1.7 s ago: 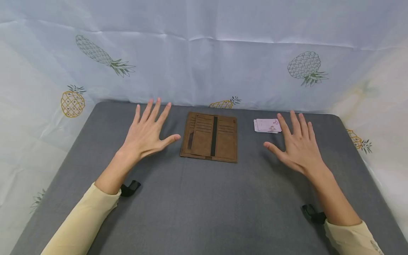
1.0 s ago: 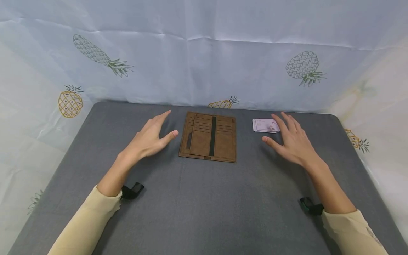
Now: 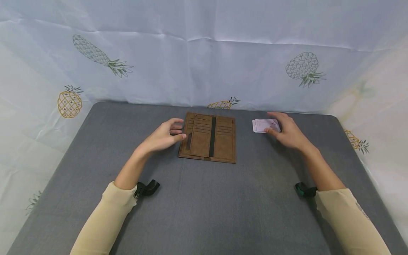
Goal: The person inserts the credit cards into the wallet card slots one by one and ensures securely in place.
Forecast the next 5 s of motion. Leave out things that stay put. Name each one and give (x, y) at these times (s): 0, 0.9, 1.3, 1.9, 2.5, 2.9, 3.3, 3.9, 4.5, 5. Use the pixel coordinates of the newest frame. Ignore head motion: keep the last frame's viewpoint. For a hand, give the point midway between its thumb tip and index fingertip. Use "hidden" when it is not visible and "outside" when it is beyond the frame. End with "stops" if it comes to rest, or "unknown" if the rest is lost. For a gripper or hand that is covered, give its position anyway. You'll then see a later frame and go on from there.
brown leather wallet: (208, 137) (208, 138) (209, 137) (209, 137) (210, 137) (212, 138) (214, 139) (218, 141) stops
pink patterned card: (267, 125) (266, 125) (266, 125) (268, 125) (268, 125) (266, 125) (261, 122) (253, 121) (244, 121) (243, 118)
left hand: (183, 128) (183, 125) (182, 123) (183, 126) (184, 127) (186, 129) (189, 131) (191, 134) stops
right hand: (268, 122) (262, 123) (261, 124) (261, 123) (263, 122) (265, 117) (263, 112) (256, 111) (250, 111) (250, 110)

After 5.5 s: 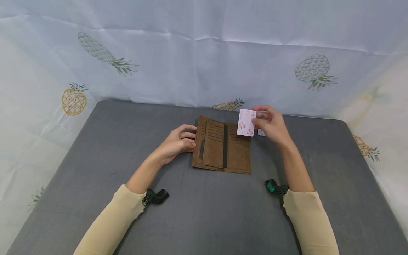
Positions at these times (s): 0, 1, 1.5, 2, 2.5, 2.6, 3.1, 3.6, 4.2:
pink patterned card: (247, 123) (240, 130) (238, 132) (238, 135) (237, 138) (238, 138) (237, 141) stops
right hand: (254, 114) (247, 123) (245, 125) (243, 128) (243, 134) (243, 135) (243, 140) (243, 142) (242, 138)

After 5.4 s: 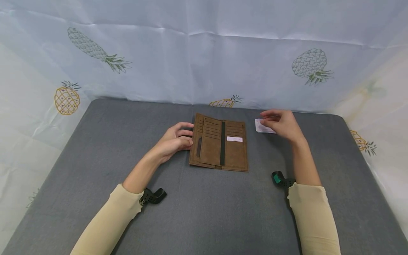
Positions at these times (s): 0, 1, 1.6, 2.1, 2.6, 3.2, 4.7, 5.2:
brown leather wallet: (219, 143) (219, 143) (220, 143) (219, 143) (219, 143) (219, 143) (227, 150) (228, 151)
pink patterned card: (235, 139) (235, 139) (235, 139) (235, 139) (235, 139) (235, 139) (242, 146) (244, 148)
pink patterned card: (264, 126) (267, 125) (268, 126) (270, 126) (266, 127) (255, 125) (230, 131) (227, 134)
left hand: (192, 134) (192, 134) (192, 134) (192, 134) (192, 134) (192, 134) (200, 142) (201, 144)
right hand: (262, 119) (266, 124) (266, 124) (268, 122) (268, 118) (257, 115) (234, 122) (230, 125)

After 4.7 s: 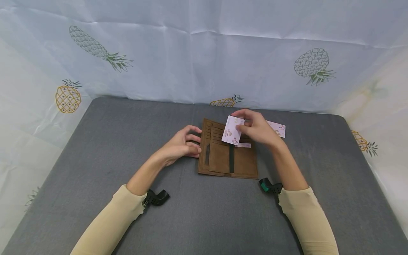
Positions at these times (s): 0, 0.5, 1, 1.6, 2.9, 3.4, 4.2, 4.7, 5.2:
pink patterned card: (233, 130) (229, 133) (228, 133) (226, 133) (225, 135) (224, 138) (222, 142) stops
right hand: (235, 122) (232, 125) (231, 125) (230, 125) (228, 128) (227, 131) (224, 141) stops

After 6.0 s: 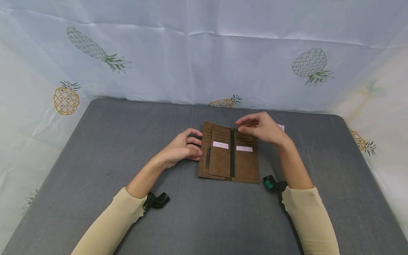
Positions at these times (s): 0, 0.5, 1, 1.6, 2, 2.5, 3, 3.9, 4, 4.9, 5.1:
pink patterned card: (268, 128) (268, 128) (268, 128) (268, 128) (268, 128) (271, 128) (270, 130) (259, 126) (258, 126) (251, 130) (249, 130)
right hand: (239, 127) (249, 122) (257, 122) (266, 123) (267, 126) (268, 125) (270, 119) (262, 115) (260, 116) (253, 121) (252, 122)

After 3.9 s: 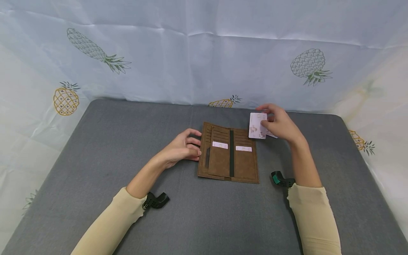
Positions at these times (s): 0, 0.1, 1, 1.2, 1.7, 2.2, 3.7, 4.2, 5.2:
pink patterned card: (258, 125) (257, 126) (250, 130) (248, 130) (246, 132) (246, 133) (244, 138) (244, 140) (244, 142)
right hand: (261, 115) (259, 116) (252, 121) (251, 122) (250, 123) (249, 125) (245, 136) (244, 139) (244, 142)

